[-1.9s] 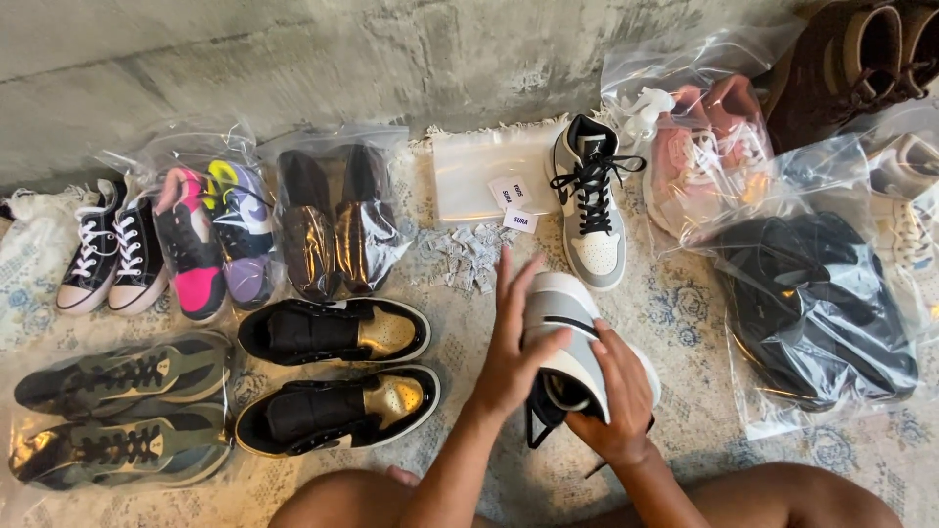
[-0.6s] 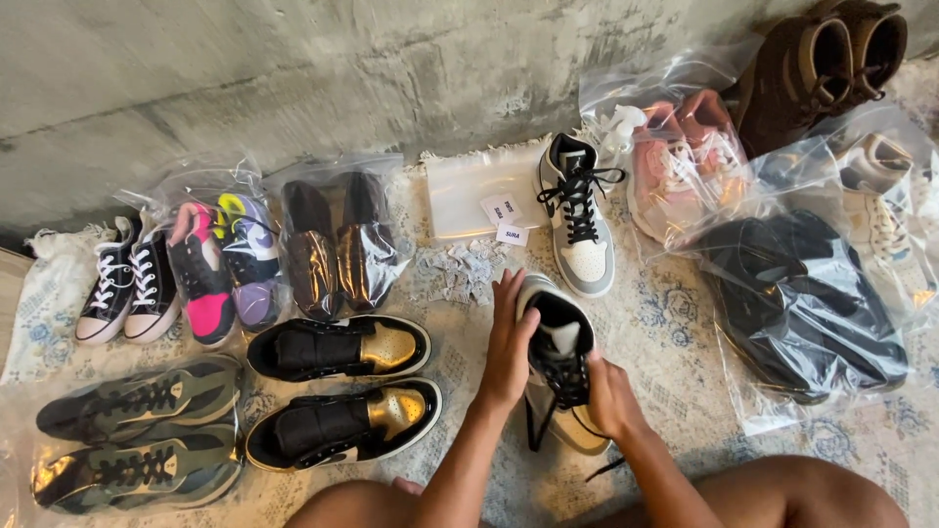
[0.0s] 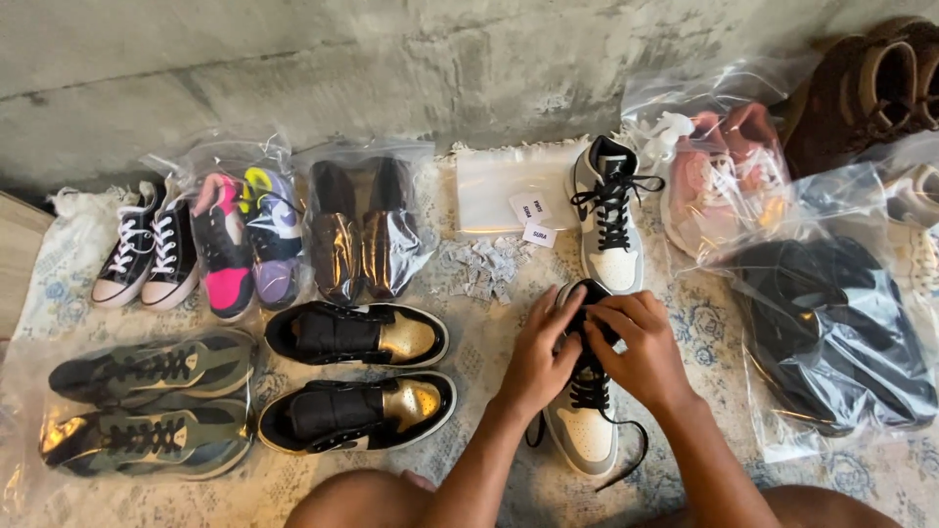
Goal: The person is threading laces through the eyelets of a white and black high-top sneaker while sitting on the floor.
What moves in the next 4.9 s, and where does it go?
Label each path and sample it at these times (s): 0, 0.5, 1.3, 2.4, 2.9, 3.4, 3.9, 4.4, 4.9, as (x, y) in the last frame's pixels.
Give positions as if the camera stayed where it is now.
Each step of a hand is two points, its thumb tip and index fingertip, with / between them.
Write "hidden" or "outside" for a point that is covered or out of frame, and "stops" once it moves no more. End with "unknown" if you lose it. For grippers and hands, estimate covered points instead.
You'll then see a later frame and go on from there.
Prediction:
left hand: (578, 334)/(585, 284) (560, 335)/(573, 301) (573, 336)/(575, 334) (574, 327)/(569, 335) (582, 335)/(570, 339) (594, 348)/(583, 340) (584, 346)/(578, 344) (587, 338)/(584, 332) (585, 332)/(588, 325)
right hand: (586, 321)/(588, 308) (599, 335)/(592, 323) (604, 345)/(598, 329) (612, 351)/(610, 332) (601, 338)/(605, 327) (608, 364)/(602, 335) (619, 346)/(606, 334) (615, 344)/(610, 329) (613, 341)/(612, 329)

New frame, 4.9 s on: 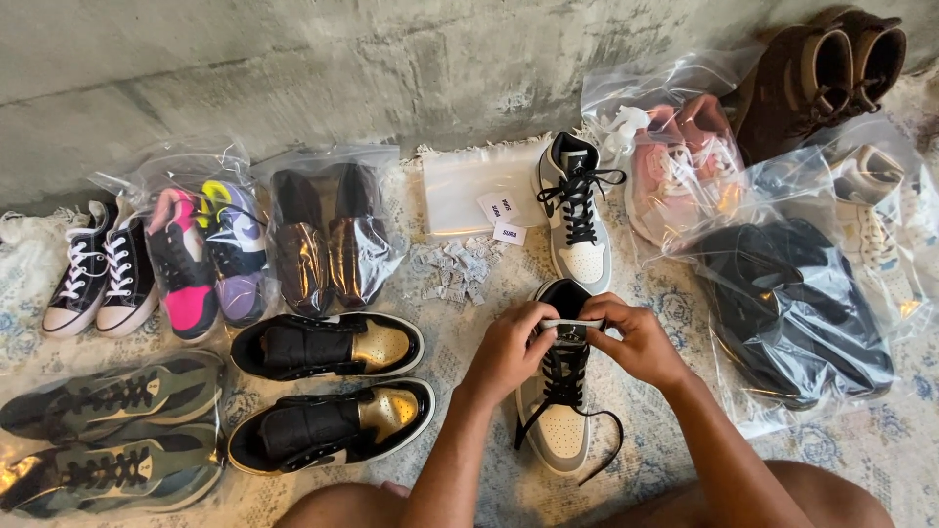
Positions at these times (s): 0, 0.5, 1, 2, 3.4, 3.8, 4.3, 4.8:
left hand: (553, 327)/(556, 320) (555, 331)/(560, 324) (560, 360)/(537, 283) (557, 399)/(536, 382) (567, 412)/(563, 422) (563, 398)/(566, 405) (523, 386)/(513, 412) (577, 404)/(562, 405)
right hand: (581, 335)/(579, 322) (586, 340)/(578, 323) (587, 355)/(599, 299) (569, 380)/(573, 381) (584, 387)/(569, 388) (589, 363)/(573, 368) (581, 396)/(566, 411) (570, 404)/(557, 407)

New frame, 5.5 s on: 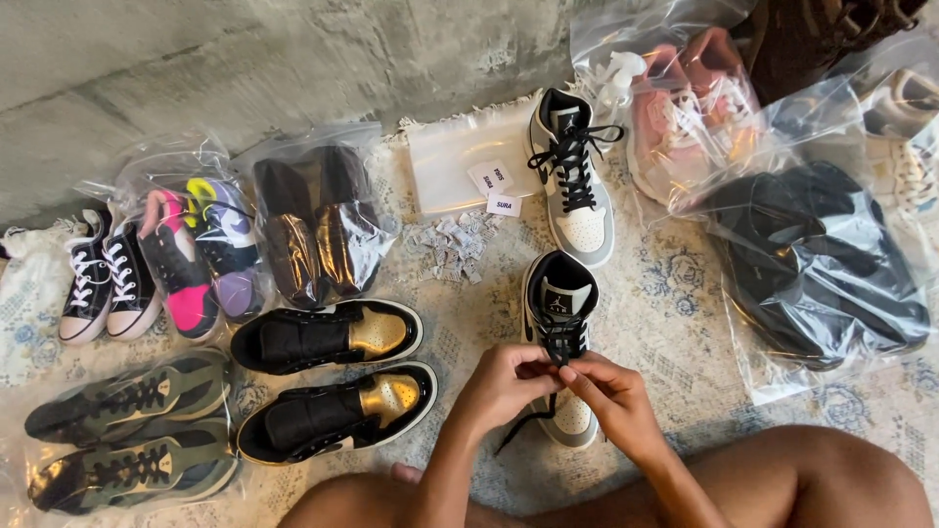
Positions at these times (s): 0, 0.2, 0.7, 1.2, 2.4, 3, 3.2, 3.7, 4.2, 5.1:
black shoelace: (560, 356) (562, 353) (560, 356) (560, 354) (587, 367) (573, 394) (574, 434) (580, 405) (576, 374) (575, 366)
left hand: (564, 387)/(562, 376) (562, 380)/(567, 369) (550, 374)/(562, 379) (551, 352)/(545, 334) (594, 398)/(590, 399) (514, 446)/(517, 453) (488, 519)/(486, 526) (592, 505)/(581, 509) outside (577, 384)/(578, 379)
right hand: (567, 377)/(554, 375) (571, 377)/(558, 370) (575, 371)/(561, 382) (571, 369)/(564, 369) (611, 372)/(593, 371) (676, 426)/(662, 434) (785, 472)/(760, 495) (842, 495)/outside (605, 382)/(618, 358) (580, 394)/(589, 381)

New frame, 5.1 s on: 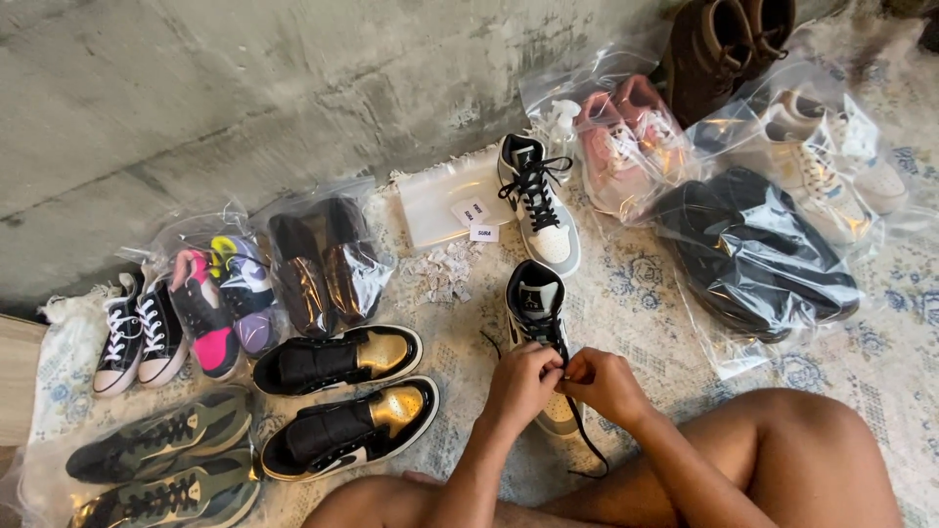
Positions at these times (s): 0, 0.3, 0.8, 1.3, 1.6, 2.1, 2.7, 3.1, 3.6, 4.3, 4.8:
black shoelace: (556, 362) (560, 366) (552, 367) (550, 357) (552, 351) (552, 347) (546, 345) (545, 341) (543, 355) (544, 354) (548, 364)
left hand: (557, 375)/(558, 370) (567, 400)/(568, 396) (536, 382)/(540, 380) (551, 355)/(545, 356) (571, 390)/(562, 389) (556, 416)/(556, 428) (459, 368)/(463, 392) (508, 355)/(486, 342) (541, 409)/(537, 422) (522, 340)/(518, 345) (539, 382)/(535, 390)
right hand: (564, 389)/(572, 377) (577, 389)/(569, 382) (557, 390)/(558, 400) (546, 392)/(551, 400) (555, 362)/(553, 376) (582, 345)/(560, 370) (687, 361)/(682, 410) (597, 345)/(598, 356) (554, 386)/(547, 384) (558, 403)/(553, 398) (555, 381)/(554, 388)

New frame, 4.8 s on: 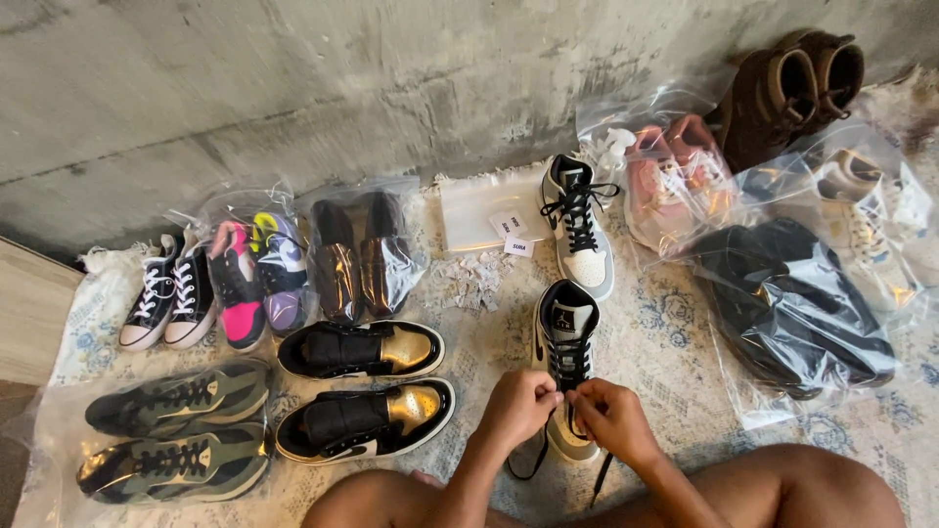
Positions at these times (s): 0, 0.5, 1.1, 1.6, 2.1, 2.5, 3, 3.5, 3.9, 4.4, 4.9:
left hand: (557, 400)/(552, 407) (574, 428)/(564, 419) (581, 439)/(580, 439) (539, 439)/(544, 445) (571, 369)/(586, 384) (570, 369)/(575, 394) (558, 378)/(568, 397) (559, 401)/(562, 421) (566, 418)/(562, 441) (570, 423)/(566, 432) (593, 435)/(586, 459)
right hand: (573, 401)/(570, 408) (574, 426)/(570, 433) (592, 382)/(582, 412) (572, 377)/(562, 398) (553, 408)/(549, 426) (551, 428)/(563, 445) (566, 442)/(578, 459) (586, 420)/(595, 450) (589, 380)/(582, 398) (607, 364)/(593, 377) (572, 377)/(563, 395)

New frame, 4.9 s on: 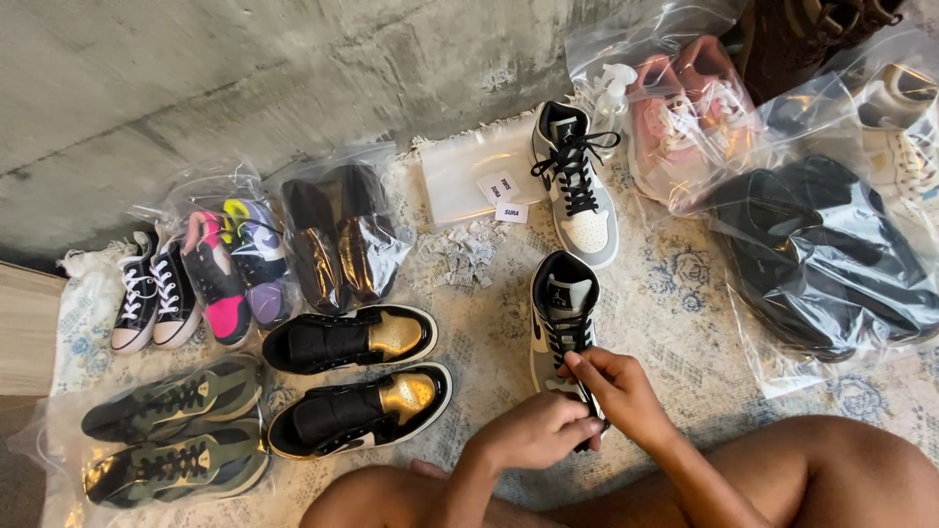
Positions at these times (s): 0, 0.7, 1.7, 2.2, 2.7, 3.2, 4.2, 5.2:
white, grey and black high-top sneaker: (566, 348) (567, 350) (571, 356) (562, 359) (568, 359) (571, 354) (557, 369) (565, 355)
black shoelace: (572, 356) (577, 346) (589, 345) (610, 374) (602, 366) (589, 350) (568, 365) (570, 358)
left hand: (595, 428)/(589, 454) (538, 318)/(543, 290) (560, 343)/(550, 294) (608, 398)/(611, 352) (572, 375)/(600, 336) (539, 322)/(547, 288) (538, 343)/(565, 321) (555, 332)/(549, 336)
right hand: (572, 362)/(564, 381) (617, 349)/(631, 317) (628, 398)/(634, 403) (726, 423)/(722, 466) (883, 435)/(864, 492) (898, 453)/(888, 499) outside (588, 332)/(607, 325)

